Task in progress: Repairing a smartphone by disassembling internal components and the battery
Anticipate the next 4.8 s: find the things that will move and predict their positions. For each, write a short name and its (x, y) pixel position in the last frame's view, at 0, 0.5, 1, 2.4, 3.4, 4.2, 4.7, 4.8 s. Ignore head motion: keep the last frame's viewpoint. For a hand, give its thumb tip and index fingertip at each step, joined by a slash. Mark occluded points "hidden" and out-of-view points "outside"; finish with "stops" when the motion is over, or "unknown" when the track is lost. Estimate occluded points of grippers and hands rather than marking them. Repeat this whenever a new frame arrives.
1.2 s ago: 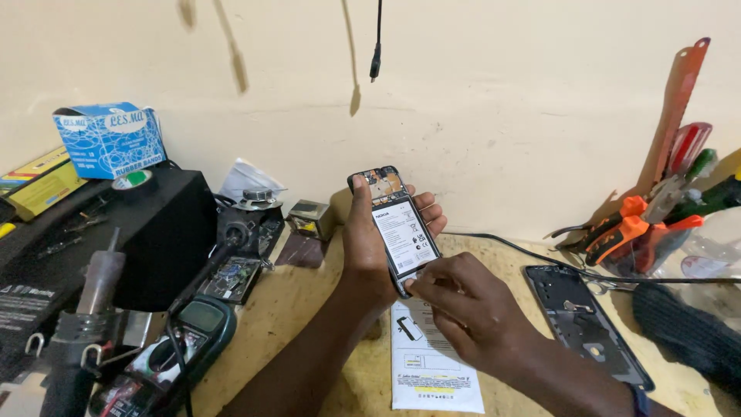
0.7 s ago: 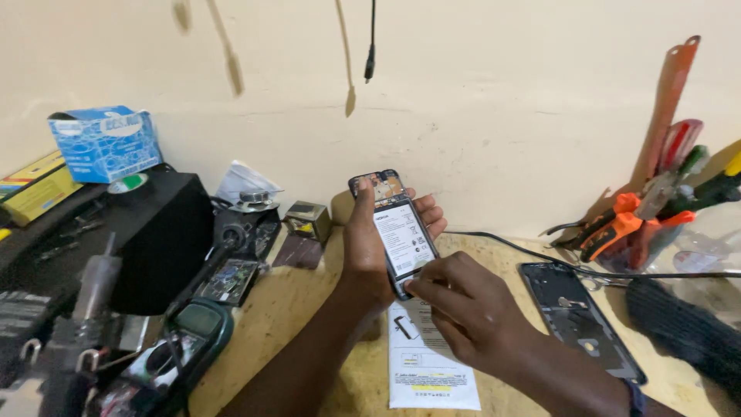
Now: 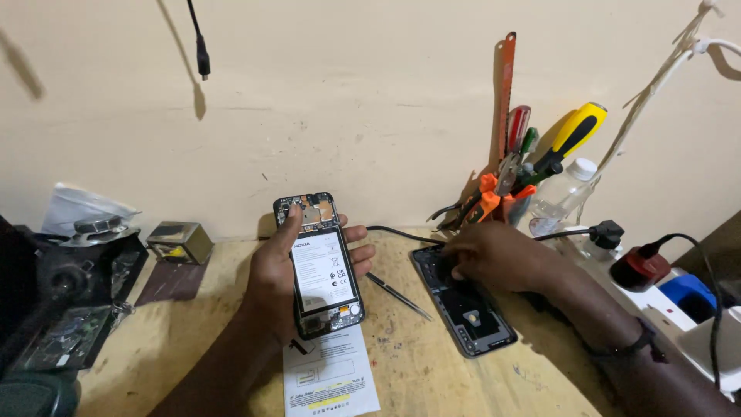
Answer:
opened smartphone with white battery label: (318, 265) (329, 262) (305, 268) (294, 255) (282, 252) stops
small black plastic cover plate: hidden hidden hidden (331, 266) (334, 277) (311, 303) (324, 297) (324, 295)
left hand: (293, 211)/(343, 222) (307, 211)/(352, 226) (277, 216)/(327, 228) (257, 208)/(311, 213) (240, 212)/(292, 209) (241, 212)/(296, 216) (237, 214)/(287, 213) (237, 212)/(288, 212)
right hand: (455, 272)/(442, 253) (451, 278)/(441, 265) (447, 271)/(445, 267) (346, 277)/(360, 274) (355, 276)/(345, 244) (329, 309)/(325, 275) (346, 282)/(337, 275) (346, 279)/(337, 273)

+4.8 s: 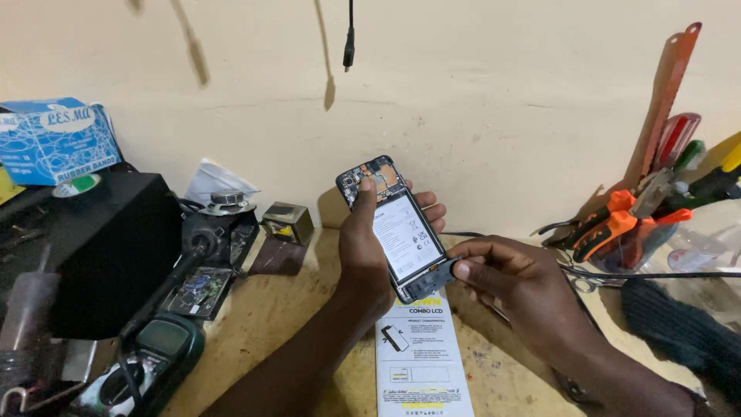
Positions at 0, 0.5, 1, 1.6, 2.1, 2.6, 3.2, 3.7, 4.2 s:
small black plastic cover plate: (431, 279) (430, 282) (441, 269) (492, 288) hidden hidden (436, 275) (432, 277) (490, 276)
right hand: (457, 267)/(447, 259) (458, 267)/(455, 259) (461, 261)/(456, 250) (475, 280)/(441, 254) (452, 338)/(406, 279) (445, 307)/(421, 267) (452, 269)/(447, 240) (447, 276)/(450, 254) (505, 239)/(489, 239)

